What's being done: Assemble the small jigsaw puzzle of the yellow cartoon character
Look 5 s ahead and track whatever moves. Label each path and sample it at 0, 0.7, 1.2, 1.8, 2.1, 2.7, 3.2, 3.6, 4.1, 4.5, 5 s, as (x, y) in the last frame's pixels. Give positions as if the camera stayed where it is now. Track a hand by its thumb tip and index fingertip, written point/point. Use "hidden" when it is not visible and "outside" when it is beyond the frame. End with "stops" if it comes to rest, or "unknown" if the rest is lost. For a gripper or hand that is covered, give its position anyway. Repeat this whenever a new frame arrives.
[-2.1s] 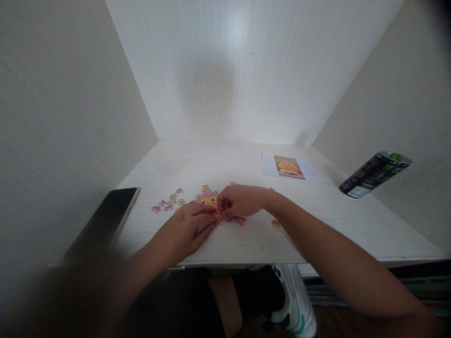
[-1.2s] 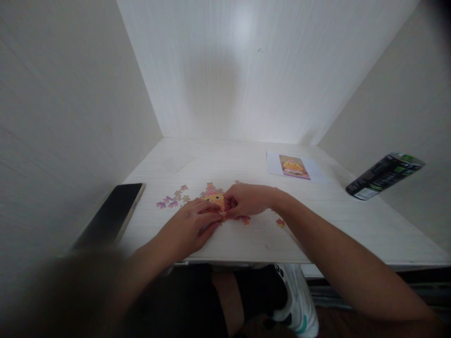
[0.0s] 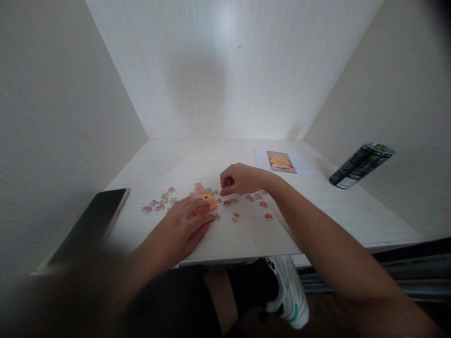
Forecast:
pink frill puzzle piece: hidden (242, 191) (242, 191) (242, 191) (242, 191) (241, 193) (205, 204) (205, 199) (202, 216) stops
left hand: (207, 226)/(217, 217) (215, 229)/(220, 219) (235, 239)/(242, 234) (224, 231)/(231, 230) (216, 224)/(223, 222) (190, 203)/(196, 199) (201, 214)/(206, 209) (199, 219)/(201, 222) (196, 224)/(202, 230) (198, 225)/(209, 226) (197, 225)/(207, 229)
right hand: (223, 195)/(227, 192) (237, 158)/(246, 163) (237, 161)/(245, 165) (245, 183)/(244, 181) (245, 185)/(246, 182) (247, 191)/(246, 189) (212, 210)/(210, 202) (209, 204)/(206, 200) (210, 220)/(208, 211) stops

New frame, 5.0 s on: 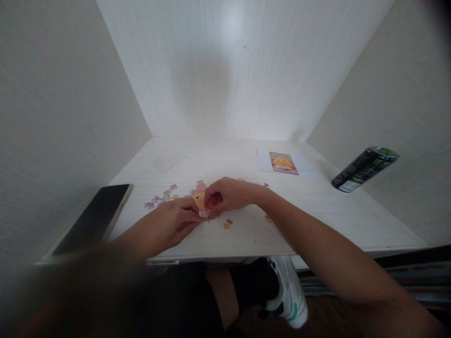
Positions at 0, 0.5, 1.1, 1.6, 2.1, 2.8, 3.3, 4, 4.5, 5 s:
pale pink puzzle piece: hidden hidden hidden (241, 180) hidden hidden hidden (231, 186) (201, 186) (196, 193)
left hand: (199, 222)/(208, 226) (187, 218)/(193, 211) (196, 222)/(199, 216) (192, 206)/(194, 200) (183, 198)/(185, 193) (184, 199)/(187, 195) (186, 201)/(189, 196) (188, 203)/(192, 199) (192, 206)/(193, 199) (193, 205)/(198, 203)
right hand: (212, 216)/(210, 209) (212, 218)/(209, 209) (213, 213)/(209, 209) (242, 167)/(238, 166) (244, 184)/(237, 178) (241, 189)/(233, 184) (242, 187)/(231, 185) (242, 187)/(230, 189) (205, 193)/(203, 184) (200, 201)/(199, 189)

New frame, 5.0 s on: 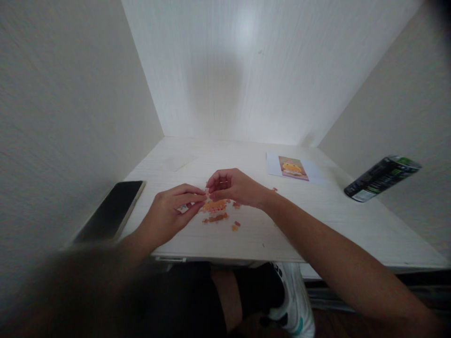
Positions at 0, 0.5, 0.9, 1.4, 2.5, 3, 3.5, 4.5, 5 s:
pale pink puzzle piece: (207, 192) (211, 215) (211, 215) (212, 214) (212, 214) (208, 214) stops
pink and white puzzle piece: hidden hidden hidden hidden hidden (170, 200) (173, 199) (200, 213) (201, 216)
left hand: (204, 205)/(208, 202) (207, 216)/(208, 220) (204, 217)/(208, 221) (208, 222)/(212, 223) (207, 224)/(213, 220) (168, 202)/(173, 203) (170, 202)/(174, 199) (198, 216)/(201, 218) (202, 220)/(203, 222)
right hand: (211, 201)/(210, 189) (221, 216)/(219, 211) (220, 218)/(217, 212) (219, 217)/(216, 213) (220, 217)/(216, 214) (215, 218)/(217, 217) (212, 218)/(212, 208) (215, 214)/(213, 207) (215, 212)/(213, 207)

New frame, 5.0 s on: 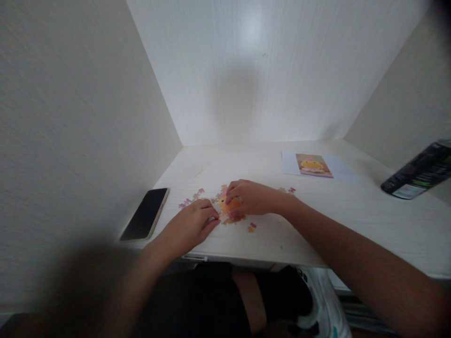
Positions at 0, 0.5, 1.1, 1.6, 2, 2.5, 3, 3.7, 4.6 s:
pink corner puzzle piece: (193, 230) (193, 230) (193, 230) (193, 230) (193, 230) (193, 230) (196, 229) (215, 228) (219, 223)
left hand: (219, 221)/(220, 223) (220, 221)/(221, 225) (219, 222)/(220, 226) (211, 216)/(216, 212) (177, 203)/(186, 199) (196, 217)/(194, 216) (198, 231)/(198, 233) (214, 231)/(217, 222) (219, 226)/(221, 221)
right hand: (231, 214)/(229, 209) (232, 214)/(229, 209) (233, 214)/(228, 209) (232, 215)/(229, 210) (230, 189)/(228, 187) (234, 180)/(231, 179) (233, 184)/(230, 183) (232, 189)/(227, 187) (231, 192)/(226, 191)

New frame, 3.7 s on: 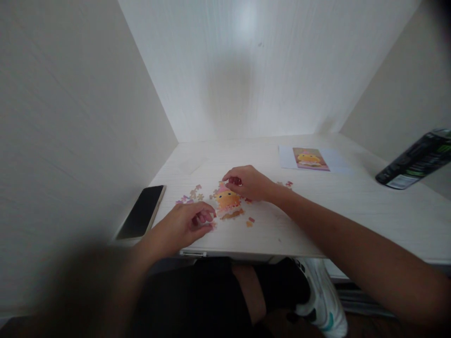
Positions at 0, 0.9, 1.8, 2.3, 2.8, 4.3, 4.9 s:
pink corner puzzle piece: (213, 224) (217, 219) (222, 221) hidden hidden hidden (209, 226)
yellow and purple puzzle piece: (250, 222) (250, 222) (250, 222) (250, 222) (250, 222) (233, 199) hidden
left hand: (212, 227)/(215, 218) (217, 222)/(219, 217) (223, 233)/(225, 230) (221, 230)/(225, 226) (218, 228)/(224, 218) (226, 237)/(234, 221) (201, 203)/(200, 194)
right hand: (230, 185)/(224, 183) (229, 188)/(224, 187) (229, 191)/(223, 190) (238, 191)/(240, 191) (254, 221)/(250, 223) (239, 199)/(234, 201) (229, 191)/(224, 189)

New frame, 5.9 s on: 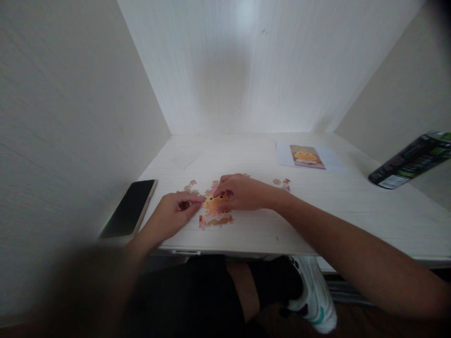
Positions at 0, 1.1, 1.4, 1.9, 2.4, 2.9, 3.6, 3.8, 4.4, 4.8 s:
reddish pink puzzle piece: (246, 197) (246, 197) (246, 197) (246, 197) (246, 197) (246, 197) (245, 197) (243, 196) (235, 196) (235, 202)
left hand: (202, 203)/(206, 204) (205, 215)/(207, 217) (202, 218)/(209, 212) (189, 206)/(192, 197) (183, 205)/(192, 197) (177, 196)/(179, 186) (198, 199)/(202, 196) (205, 204)/(209, 196) (212, 212)/(217, 198) (218, 223)/(224, 210)
right hand: (221, 206)/(215, 201) (220, 209)/(215, 203) (220, 208)/(216, 203) (220, 210)/(215, 202) (224, 201)/(219, 197) (231, 173)/(229, 175) (248, 200)/(243, 195) (247, 200)/(243, 197) (236, 199)/(234, 198) (239, 206)/(238, 205)

